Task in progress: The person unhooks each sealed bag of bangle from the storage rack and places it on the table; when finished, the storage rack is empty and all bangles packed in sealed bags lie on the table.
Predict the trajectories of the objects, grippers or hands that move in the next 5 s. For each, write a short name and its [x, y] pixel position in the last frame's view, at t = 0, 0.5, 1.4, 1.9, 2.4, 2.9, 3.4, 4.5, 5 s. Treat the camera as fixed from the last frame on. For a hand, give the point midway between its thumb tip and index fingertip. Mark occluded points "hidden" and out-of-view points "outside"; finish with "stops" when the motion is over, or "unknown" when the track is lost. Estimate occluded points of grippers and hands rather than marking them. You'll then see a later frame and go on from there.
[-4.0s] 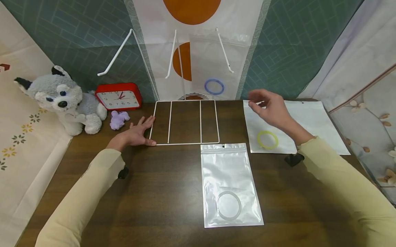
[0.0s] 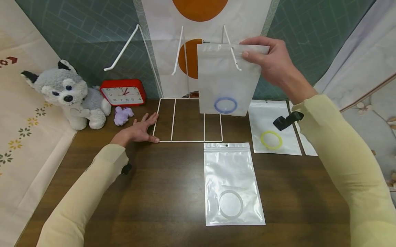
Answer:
sealed bag with blue bangle: [229, 81] [232, 89] [233, 104] [227, 114] [202, 130] [180, 154] [169, 183] [175, 182] [176, 183]
right hand: [239, 49] [243, 58] [248, 70] [243, 82] [218, 105] [192, 137] [177, 152] [182, 147] [181, 148]

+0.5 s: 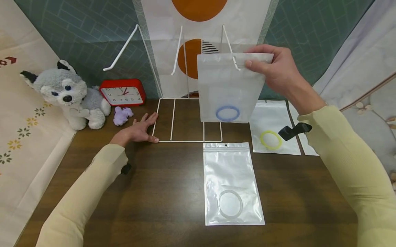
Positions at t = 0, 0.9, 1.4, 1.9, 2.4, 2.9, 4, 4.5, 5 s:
sealed bag with blue bangle: [231, 89] [232, 103] [226, 113] [202, 130] [179, 154] [168, 183] [175, 182] stops
right hand: [242, 58] [247, 70] [242, 82] [217, 105] [191, 137] [177, 152] [181, 147] stops

